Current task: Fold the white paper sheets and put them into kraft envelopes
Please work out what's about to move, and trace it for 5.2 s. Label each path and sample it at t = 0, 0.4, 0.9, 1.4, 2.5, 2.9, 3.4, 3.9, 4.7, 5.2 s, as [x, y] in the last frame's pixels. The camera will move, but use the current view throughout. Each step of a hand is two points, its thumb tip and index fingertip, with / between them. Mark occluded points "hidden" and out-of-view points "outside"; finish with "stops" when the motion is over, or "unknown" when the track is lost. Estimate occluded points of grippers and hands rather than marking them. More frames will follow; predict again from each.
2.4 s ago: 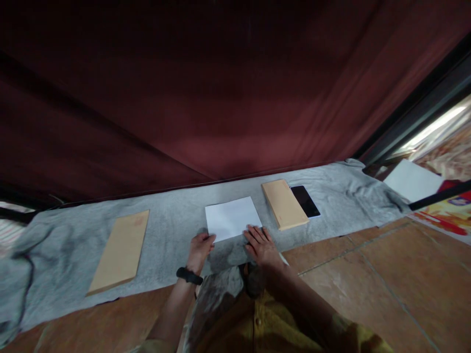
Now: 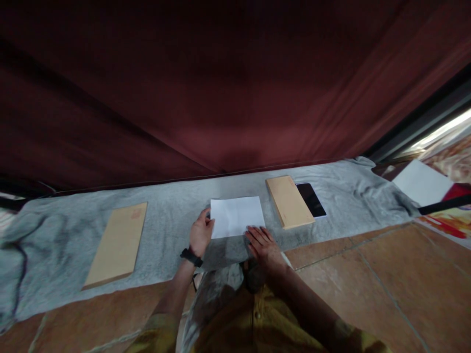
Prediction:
left hand: [213, 222]/[211, 211] [211, 226]/[211, 216] [245, 253]/[242, 236] [240, 258]/[230, 239] [244, 257]/[233, 237] [228, 253]/[221, 237] [215, 232]/[212, 227] [223, 241]/[220, 241] [217, 246]/[208, 235] [223, 229]/[220, 234]
right hand: [250, 247]/[243, 235] [250, 246]/[243, 235] [250, 247]/[243, 235] [255, 245]/[251, 233] [251, 248]/[246, 234] [260, 244]/[256, 230] [247, 248]/[243, 234] [243, 252]/[238, 239] [257, 239]/[255, 240] [257, 237]/[259, 239]

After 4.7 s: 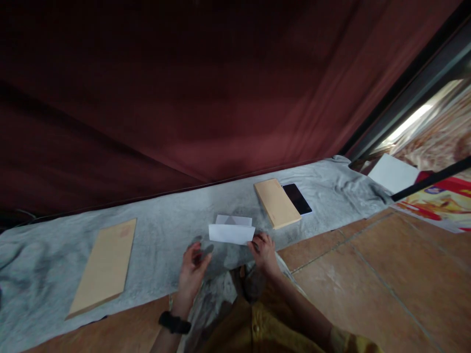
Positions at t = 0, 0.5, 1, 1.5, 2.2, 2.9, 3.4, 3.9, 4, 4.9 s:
left hand: [210, 253]/[201, 244] [216, 236]/[213, 242] [217, 237]/[213, 245] [216, 239]/[212, 245] [220, 240]/[215, 240] [214, 242]/[213, 245] [238, 254]/[239, 243] [241, 263]/[244, 245] [240, 264]/[243, 245] [227, 270]/[221, 251]
right hand: [250, 242]/[249, 244] [250, 240]/[252, 242] [252, 240]/[254, 241] [252, 241]/[251, 230] [255, 239]/[251, 228] [248, 240]/[242, 231] [249, 242]/[241, 233] [239, 256]/[234, 242] [239, 259]/[234, 243] [253, 259]/[247, 243]

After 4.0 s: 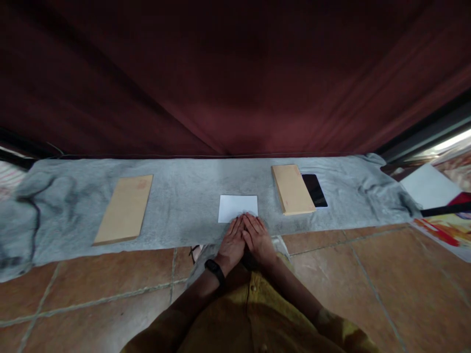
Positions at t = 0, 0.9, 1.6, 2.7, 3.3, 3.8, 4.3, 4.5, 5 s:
folded white paper sheet: [238, 208] [238, 208] [238, 208] [238, 208] [237, 208] [245, 195] stops
left hand: [244, 237]/[250, 221] [232, 240]/[229, 222] [229, 240]/[227, 222] [234, 238]/[233, 221] [257, 239]/[261, 220] [245, 235]/[246, 216] [242, 232]/[241, 214] [241, 234]/[239, 215] [240, 238]/[240, 220]
right hand: [245, 233]/[242, 217] [258, 237]/[255, 221] [237, 239]/[236, 223] [255, 209]/[251, 200] [255, 200]/[250, 196] [259, 199]/[260, 203] unknown

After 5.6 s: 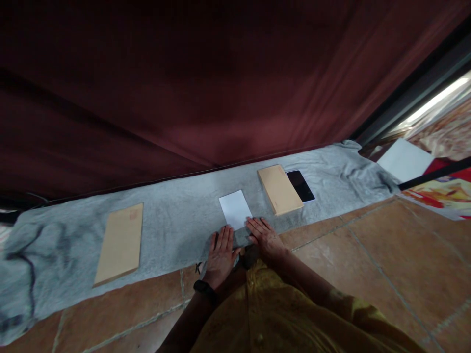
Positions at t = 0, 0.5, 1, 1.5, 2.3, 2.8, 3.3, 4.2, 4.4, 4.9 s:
left hand: [237, 248]/[232, 230] [229, 243]/[231, 228] [229, 225]/[227, 211] [227, 214]/[224, 202] [224, 242]/[232, 225] [230, 242]/[233, 231] [235, 226]/[235, 227] [215, 235]/[226, 222] [218, 235]/[225, 223] [219, 237]/[227, 227]
right hand: [250, 238]/[245, 225] [237, 245]/[232, 233] [235, 245]/[230, 233] [235, 245]/[230, 233] [237, 243]/[231, 233] [245, 237]/[240, 227] [248, 237]/[242, 224] [248, 220]/[249, 222] [247, 223]/[247, 225] [235, 243]/[229, 230]

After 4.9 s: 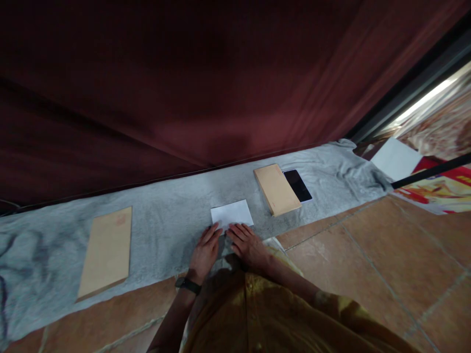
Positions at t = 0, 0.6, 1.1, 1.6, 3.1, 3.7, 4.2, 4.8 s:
kraft envelope with red print: [107, 251] [107, 251] [107, 251] [107, 251] hidden [173, 229] [176, 229] [177, 230]
left hand: [215, 241]/[224, 230] [227, 248]/[228, 233] [225, 248]/[226, 233] [230, 226]/[223, 211] unknown
right hand: [232, 247]/[226, 234] [236, 247]/[231, 232] [252, 242]/[245, 227] [253, 241]/[246, 227] [241, 228]/[236, 217] [232, 233]/[227, 222] stops

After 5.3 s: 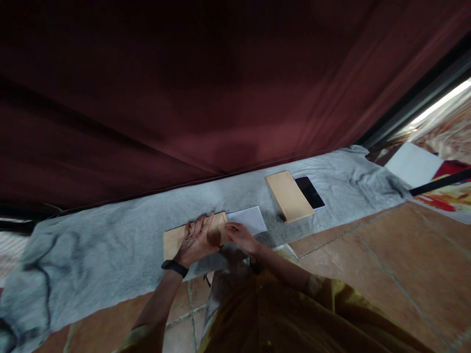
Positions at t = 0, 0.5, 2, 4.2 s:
left hand: [216, 247]/[212, 214] [218, 247]/[212, 216] [209, 249]/[207, 216] [200, 248]/[204, 217]

